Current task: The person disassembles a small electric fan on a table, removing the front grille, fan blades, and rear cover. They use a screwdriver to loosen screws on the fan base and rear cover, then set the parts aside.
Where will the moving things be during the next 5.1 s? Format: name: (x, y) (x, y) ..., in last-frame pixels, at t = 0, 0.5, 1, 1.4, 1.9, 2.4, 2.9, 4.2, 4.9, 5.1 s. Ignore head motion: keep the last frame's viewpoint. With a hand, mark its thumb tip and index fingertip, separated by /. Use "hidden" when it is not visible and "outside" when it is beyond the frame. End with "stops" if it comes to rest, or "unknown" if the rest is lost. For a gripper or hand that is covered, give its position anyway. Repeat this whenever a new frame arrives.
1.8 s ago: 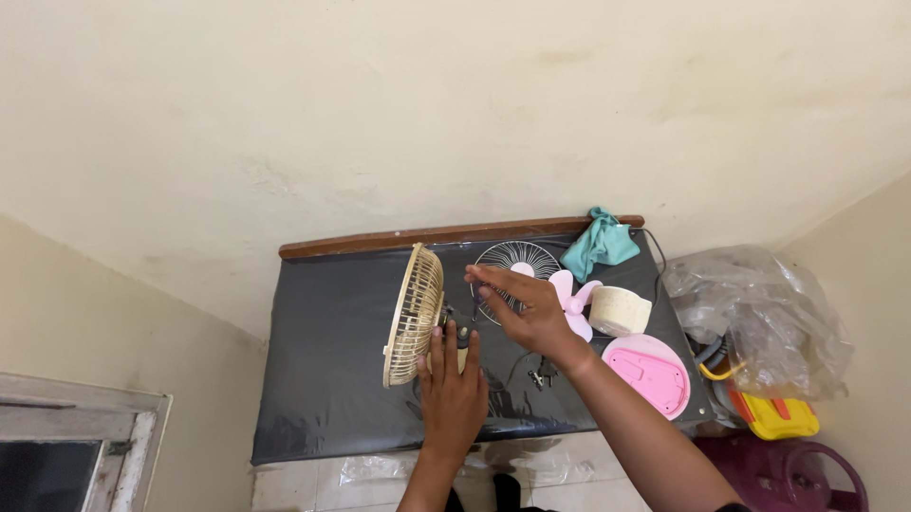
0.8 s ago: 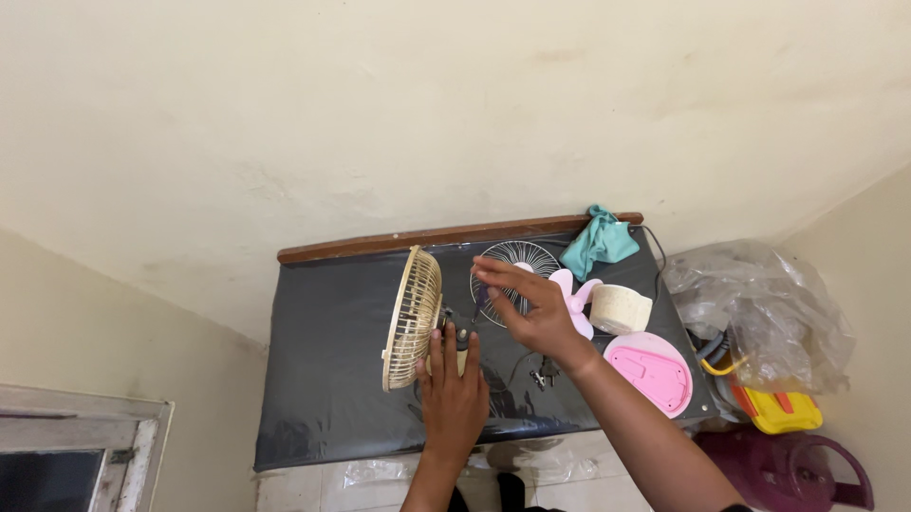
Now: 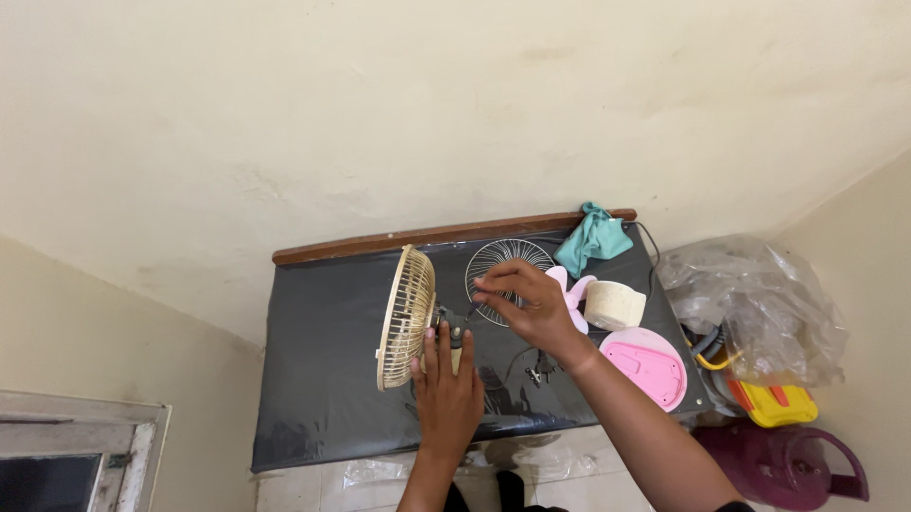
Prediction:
blue-handled screwdriver: (474, 303) (475, 306) (475, 308) (474, 306) (474, 305) (470, 307) (469, 303) (512, 312) (572, 340) (577, 347)
left hand: (474, 372)/(465, 334) (492, 372)/(466, 334) (487, 373)/(465, 334) (485, 371)/(465, 333) (484, 370)/(464, 333) (484, 370)/(465, 333) (483, 371)/(464, 331) (485, 369)/(464, 331) (534, 403)/(532, 358) (537, 404)/(537, 361)
right hand: (480, 299)/(476, 282) (478, 300)/(477, 284) (479, 302)/(478, 286) (480, 299)/(475, 282) (480, 296)/(478, 276) (472, 306)/(465, 282) (477, 300)/(468, 280) (530, 322)/(530, 305) (585, 354)/(584, 345) (591, 366)/(590, 351)

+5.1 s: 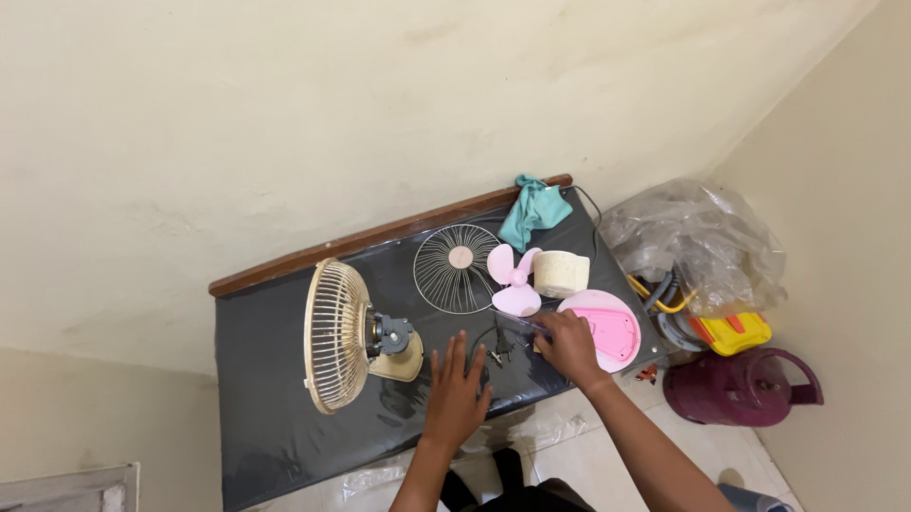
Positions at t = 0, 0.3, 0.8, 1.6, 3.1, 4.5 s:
left hand: (489, 387)/(481, 346) (489, 391)/(483, 353) (485, 396)/(479, 359) (473, 394)/(466, 357) (394, 411)/(381, 389) (431, 406)/(420, 374)
right hand: (538, 337)/(534, 323) (542, 337)/(537, 328) (528, 347)/(529, 336) (510, 334)/(506, 322) (382, 356)/(371, 360) (409, 354)/(390, 332)

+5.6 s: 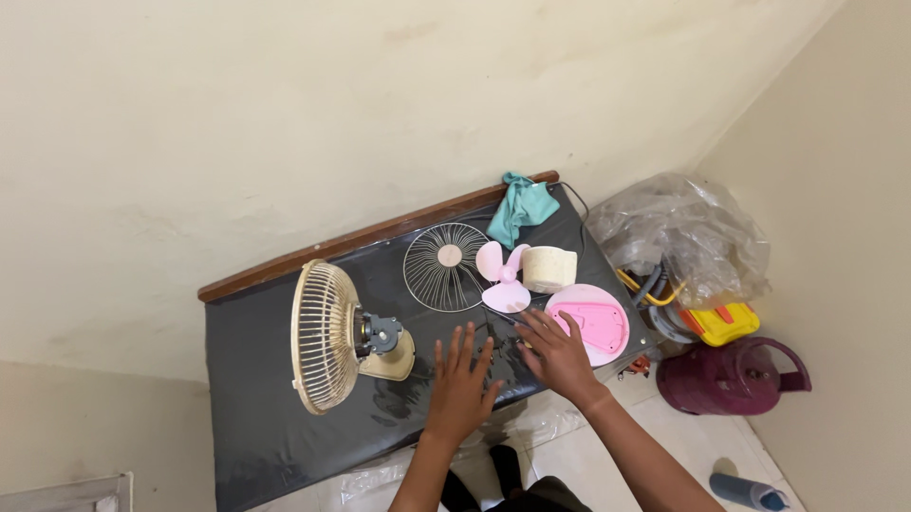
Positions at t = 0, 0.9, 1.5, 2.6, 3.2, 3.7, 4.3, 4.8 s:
blue-handled screwdriver: hidden (522, 320) (484, 286) (359, 341) (317, 362) (326, 360) stops
left hand: (500, 383)/(489, 339) (498, 386)/(485, 342) (459, 388)/(440, 347) (395, 420)/(366, 385) (387, 413)/(355, 385) stops
right hand: (523, 348)/(518, 327) (540, 331)/(545, 323) (507, 291)/(509, 273) (375, 336)/(360, 321) (320, 362)/(287, 349) (316, 352)/(292, 331) (316, 355)/(300, 339) (317, 361)/(305, 346)

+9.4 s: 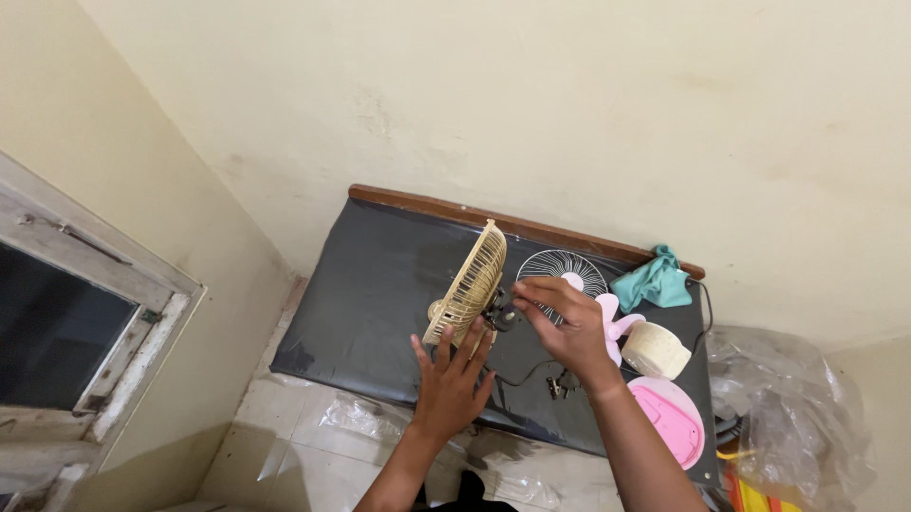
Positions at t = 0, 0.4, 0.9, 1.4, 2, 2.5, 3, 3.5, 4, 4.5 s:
blue-handled screwdriver: (511, 304) (510, 301) (514, 300) (512, 303) (509, 303) (512, 304) (548, 319) (593, 352) (595, 371) (593, 363)
left hand: (492, 372)/(490, 331) (491, 372)/(490, 331) (491, 372)/(491, 332) (493, 372)/(491, 331) (492, 371)/(492, 330) (495, 373)/(493, 332) (502, 376)/(500, 337) (538, 402)/(547, 361) (529, 411)/(541, 366) (502, 409)/(509, 364)
right hand: (519, 304)/(518, 285) (522, 301)/(516, 281) (525, 302)/(520, 285) (519, 307)/(515, 287) (516, 307)/(513, 292) (515, 307)/(514, 293) (557, 330)/(564, 308) (607, 379)/(618, 375) (603, 392)/(608, 391) (600, 384)/(601, 374)

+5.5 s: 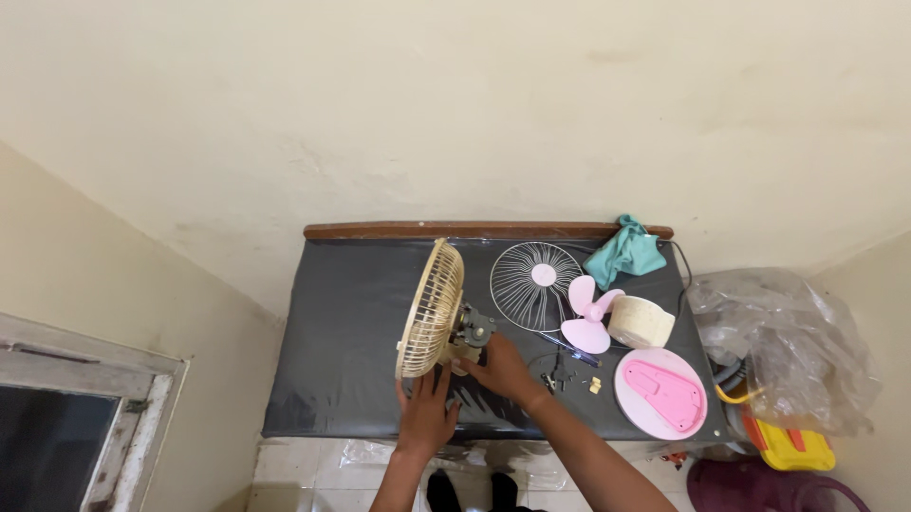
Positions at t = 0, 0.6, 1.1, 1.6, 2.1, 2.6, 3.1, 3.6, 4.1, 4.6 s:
cream table fan: (447, 319) (447, 325) (432, 302) (421, 305) (428, 293) (446, 286) (453, 283) (460, 288) (463, 294) (464, 295)
left hand: (457, 405)/(445, 362) (441, 400)/(434, 358) (431, 395)/(445, 363) (441, 391)/(445, 378) (447, 369)/(445, 357) (457, 344)/(446, 340) (474, 331)/(461, 308) (481, 340)/(469, 311) (484, 361)/(477, 340) (485, 365)/(477, 343)
right hand: (458, 362)/(466, 333) (456, 351)/(455, 329) (448, 335)/(444, 322) (439, 322)/(441, 327) (446, 303)/(447, 309) (484, 283)/(469, 306) (526, 312)/(505, 316) (513, 374)/(518, 346) (559, 391)/(558, 383) (554, 387)/(559, 371)

